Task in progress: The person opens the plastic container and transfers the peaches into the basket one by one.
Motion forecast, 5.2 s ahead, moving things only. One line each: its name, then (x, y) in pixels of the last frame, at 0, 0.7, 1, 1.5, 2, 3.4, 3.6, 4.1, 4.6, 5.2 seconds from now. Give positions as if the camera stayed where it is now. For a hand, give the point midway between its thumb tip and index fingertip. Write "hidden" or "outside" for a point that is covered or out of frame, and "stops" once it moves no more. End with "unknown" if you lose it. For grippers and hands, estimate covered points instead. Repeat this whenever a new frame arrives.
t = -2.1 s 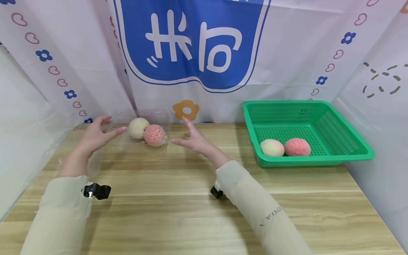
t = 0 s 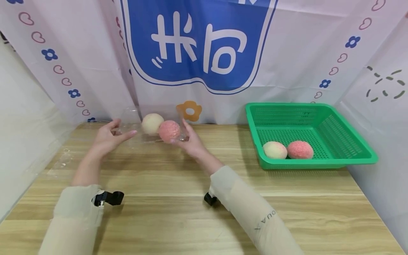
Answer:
clear plastic clamshell container: (153, 125) (177, 129) (187, 134) (201, 143) (209, 146) stops
pink peach: (170, 132) (194, 136) (204, 141) (217, 150) (223, 154) (214, 153) stops
pale yellow peach: (152, 124) (175, 129) (184, 135) (197, 144) (204, 147) (197, 142) stops
left hand: (123, 124) (148, 127) (159, 131) (172, 140) (178, 145) (172, 155) (172, 156) (173, 158) stops
right hand: (172, 129) (198, 132) (209, 137) (223, 146) (229, 151) (178, 148) (174, 151) stops

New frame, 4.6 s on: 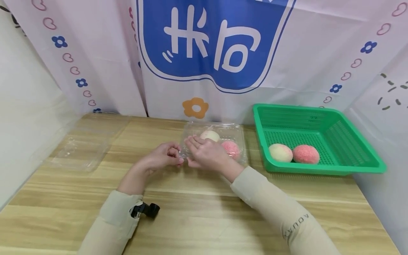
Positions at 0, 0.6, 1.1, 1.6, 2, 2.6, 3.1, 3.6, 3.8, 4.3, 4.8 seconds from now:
right hand: (181, 149) (180, 149) (196, 145) (215, 145) (220, 148) (221, 149) (220, 147) (222, 144) (228, 138) (224, 140) (222, 137)

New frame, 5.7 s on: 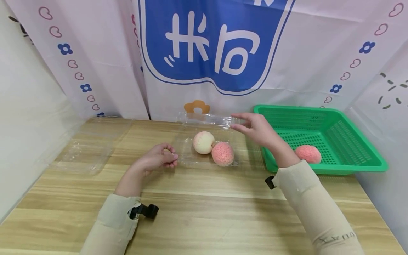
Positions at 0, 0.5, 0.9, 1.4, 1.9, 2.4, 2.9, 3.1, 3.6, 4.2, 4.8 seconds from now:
pink peach: (223, 154) (223, 154) (223, 154) (223, 154) (223, 154) (223, 154) (223, 154) (223, 154) (218, 153) (214, 154) (212, 154)
right hand: (225, 122) (225, 110) (230, 104) (230, 103) (232, 104) (229, 116) (217, 132) (214, 138) (209, 149) (205, 151) (202, 151)

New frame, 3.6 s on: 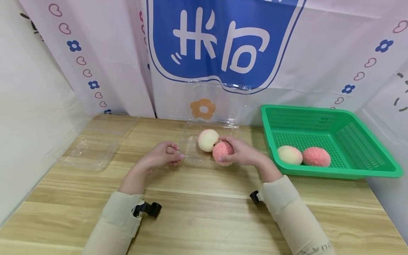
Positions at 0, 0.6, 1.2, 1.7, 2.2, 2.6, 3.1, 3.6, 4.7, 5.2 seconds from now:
pink peach: (223, 153) (220, 154) (218, 154) (217, 153) (218, 152) (220, 149) (222, 146) (228, 140) (260, 127) (277, 123)
right hand: (214, 148) (210, 150) (207, 150) (208, 150) (209, 149) (211, 147) (214, 144) (219, 138) (252, 124) (271, 119)

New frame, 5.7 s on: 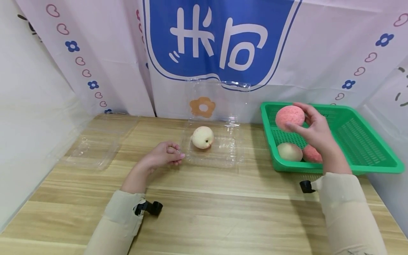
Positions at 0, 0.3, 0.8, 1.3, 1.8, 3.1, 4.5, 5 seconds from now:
pink peach: (290, 118) (290, 120) (284, 127) (283, 131) (281, 133) stops
right hand: (284, 113) (282, 115) (276, 121) (274, 125) (272, 126) (273, 124) (234, 105) (210, 119)

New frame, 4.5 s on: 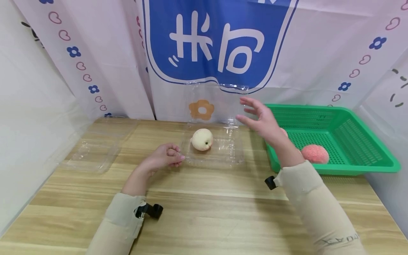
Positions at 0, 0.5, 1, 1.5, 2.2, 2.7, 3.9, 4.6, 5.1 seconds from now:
pale yellow peach: (202, 140) (202, 140) (202, 140) (202, 140) (201, 143) (201, 146) (207, 136) (225, 125) (237, 122)
right hand: (233, 107) (210, 121) (201, 131) (198, 135) (195, 141) (195, 143) (200, 134) (220, 123) (231, 119)

